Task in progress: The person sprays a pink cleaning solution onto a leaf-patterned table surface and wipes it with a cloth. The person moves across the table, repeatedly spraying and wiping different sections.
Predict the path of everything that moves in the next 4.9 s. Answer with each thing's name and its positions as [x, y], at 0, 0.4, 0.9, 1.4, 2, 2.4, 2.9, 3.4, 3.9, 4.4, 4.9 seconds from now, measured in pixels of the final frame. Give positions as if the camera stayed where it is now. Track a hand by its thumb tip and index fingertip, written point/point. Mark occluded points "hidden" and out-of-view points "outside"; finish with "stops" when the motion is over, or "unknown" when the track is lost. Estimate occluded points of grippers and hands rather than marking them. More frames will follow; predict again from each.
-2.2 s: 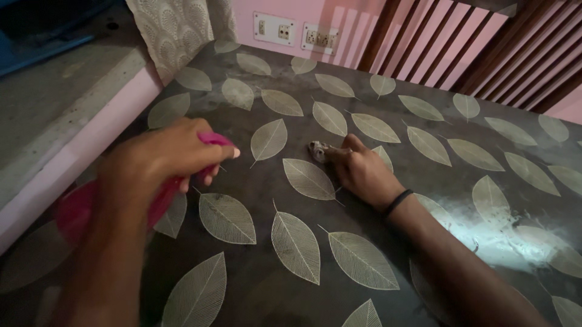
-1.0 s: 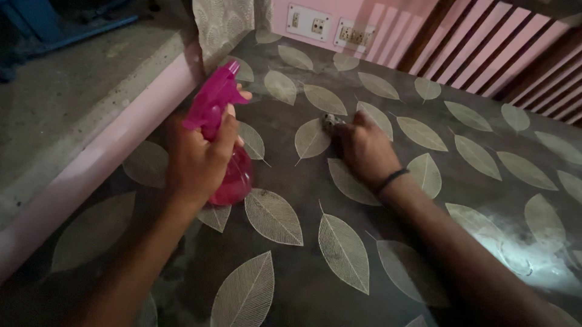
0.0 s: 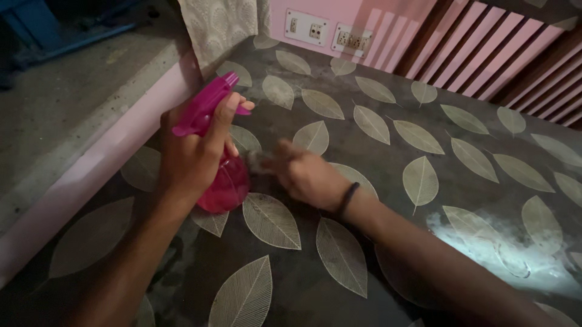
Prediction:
pink spray bottle: [216, 153] [216, 153] [215, 153] [217, 151] [215, 152] [215, 152] [215, 153] [214, 154] [217, 157] [217, 156] [181, 190]
small crumpled grey cloth: [258, 163] [301, 107] [283, 118] [297, 105] [311, 92] [303, 95] [292, 98] [301, 108] [257, 179] [303, 121] [303, 146]
left hand: [232, 97]/[244, 104] [233, 101]/[246, 106] [232, 101]/[245, 110] [232, 99]/[242, 101] [233, 100]/[245, 105] [233, 100]/[243, 105] [233, 100]/[246, 109] [231, 99]/[244, 103] [231, 101]/[245, 107] [234, 101]/[245, 109] [227, 131]/[229, 149]
right hand: [285, 174]/[272, 163] [306, 123]/[300, 112] [295, 131]/[286, 128] [252, 130]/[248, 120] [315, 97]/[317, 93] [235, 121]/[234, 114] [300, 110]/[296, 103] [310, 122]/[307, 112] [290, 196]/[272, 179] [312, 137]/[301, 118] [326, 160]/[311, 151]

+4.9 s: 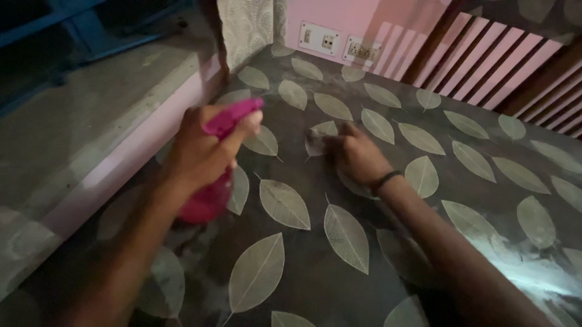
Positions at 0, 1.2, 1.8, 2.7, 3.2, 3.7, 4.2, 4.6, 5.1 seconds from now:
pink spray bottle: [212, 168] [124, 183] [105, 187] [109, 184] [105, 186] [94, 182] [85, 180] [83, 180] [72, 178]
small crumpled grey cloth: [316, 141] [224, 227] [243, 187] [186, 232] [242, 155] [200, 197] [194, 198] [227, 151] [168, 205]
left hand: [254, 119]/[252, 137] [128, 124]/[156, 142] [115, 140]/[139, 151] [109, 137]/[137, 148] [112, 140]/[140, 150] [94, 132]/[118, 153] [83, 128]/[109, 151] [82, 127]/[114, 144] [66, 125]/[100, 142]
right hand: [336, 155]/[323, 146] [259, 243]/[228, 229] [254, 198]/[231, 180] [221, 254]/[193, 238] [266, 173]/[251, 157] [227, 210]/[220, 202] [220, 215]/[209, 205] [245, 159]/[235, 148] [204, 218]/[173, 209]

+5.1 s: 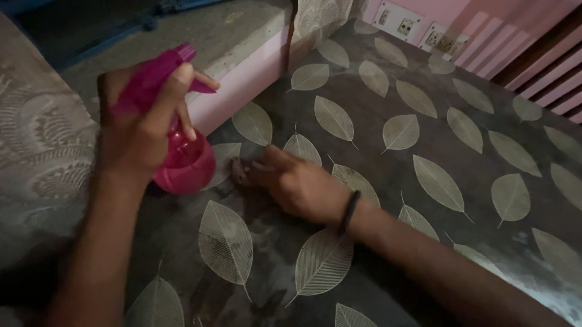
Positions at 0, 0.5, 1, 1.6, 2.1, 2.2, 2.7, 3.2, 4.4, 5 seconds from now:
pink spray bottle: [176, 127] [162, 118] [152, 112] [157, 110] [161, 115] [162, 116] [176, 118] [190, 125] stops
small crumpled grey cloth: [241, 171] [270, 121] [269, 104] [226, 121] [240, 151] [230, 178] [298, 110] [271, 163] [289, 153] [323, 129]
left hand: [185, 70]/[204, 94] [168, 59]/[185, 72] [166, 65]/[174, 63] [171, 66]/[178, 62] [177, 68]/[188, 70] [180, 69]/[187, 69] [194, 67]/[205, 72] [201, 68]/[214, 78] [194, 62]/[206, 70] [194, 62]/[209, 77]
right hand: [274, 191]/[246, 176] [292, 150]/[293, 141] [289, 120]/[278, 107] [245, 132]/[224, 120] [269, 170]/[249, 157] [265, 188]/[239, 179] [305, 133]/[301, 111] [299, 175]/[274, 162] [306, 188]/[296, 169] [336, 149]/[334, 138]

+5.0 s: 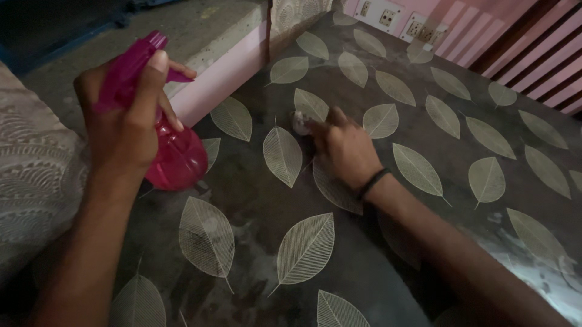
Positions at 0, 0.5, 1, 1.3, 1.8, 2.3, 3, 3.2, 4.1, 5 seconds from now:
pink spray bottle: [161, 121] [167, 124] [168, 127] [168, 127] [175, 138] [159, 245] outside [145, 308] [163, 266] [164, 263]
small crumpled grey cloth: [303, 123] [238, 186] [279, 148] [240, 198] [284, 176] [331, 193] [351, 233] [346, 233] outside [299, 273]
left hand: [159, 58]/[178, 73] [165, 62]/[179, 89] [167, 65]/[179, 101] [167, 65]/[184, 97] [185, 78]/[202, 100] [258, 195]/[248, 186] [213, 323]/[219, 289] [202, 241]/[232, 199] [178, 213]/[207, 197] [180, 211]/[208, 192]
right hand: [316, 141]/[314, 131] [272, 195]/[254, 173] [299, 179]/[285, 166] [275, 210]/[253, 190] [306, 209]/[288, 190] [358, 213]/[338, 189] [377, 260]/[354, 239] [354, 254]/[342, 240] outside [316, 301]/[309, 277]

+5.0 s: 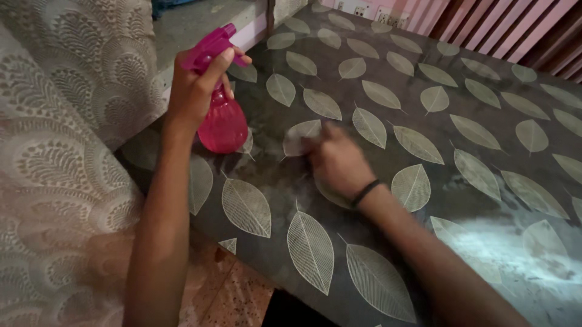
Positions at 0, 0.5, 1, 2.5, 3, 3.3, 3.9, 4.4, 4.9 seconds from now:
pink spray bottle: [218, 98] [198, 121] [175, 170] [219, 98] [216, 98] [197, 92] stops
small crumpled grey cloth: [298, 144] [330, 142] [329, 142] [296, 168] [305, 126] [237, 170] [238, 177] [278, 116] [272, 106]
left hand: [230, 52]/[241, 55] [252, 73]/[244, 101] [266, 150]/[232, 166] [232, 51]/[242, 57] [223, 47]/[234, 56] [202, 39]/[211, 46] [215, 38]/[222, 54] [210, 39]/[217, 52] [207, 36]/[216, 51]
right hand: [312, 162]/[306, 146] [339, 162]/[331, 144] [340, 159]/[331, 145] [309, 193]/[303, 182] [315, 141]/[310, 134] [270, 191]/[252, 178] [271, 181]/[262, 171] [288, 132]/[285, 126] [282, 116]/[275, 110]

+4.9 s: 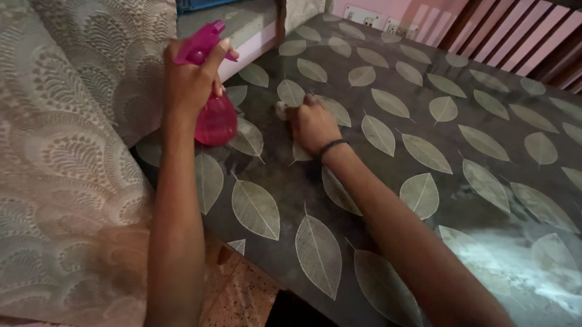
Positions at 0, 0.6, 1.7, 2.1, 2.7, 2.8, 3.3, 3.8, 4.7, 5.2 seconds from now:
pink spray bottle: [212, 91] [213, 92] [218, 96] [217, 95] [349, 142] [365, 149] [350, 145] [352, 170] [379, 158] [382, 151]
small crumpled grey cloth: [283, 111] [271, 111] [308, 169] [292, 186] [500, 217] [493, 233] [376, 178] [478, 206] [455, 218] [423, 236]
left hand: [225, 42]/[232, 56] [225, 41]/[231, 58] [234, 51]/[239, 66] [231, 48]/[235, 49] [422, 137]/[411, 139] [448, 147]/[429, 153] [415, 124]/[395, 142] [420, 188]/[392, 187] [438, 136]/[438, 144] [421, 120]/[420, 138]
right hand: [292, 121]/[285, 115] [282, 122]/[275, 110] [326, 185]/[314, 173] [316, 215]/[301, 194] [513, 242]/[499, 223] [513, 263]/[496, 242] [384, 207]/[372, 183] [499, 230]/[485, 211] [464, 245]/[454, 227] [448, 261]/[430, 236]

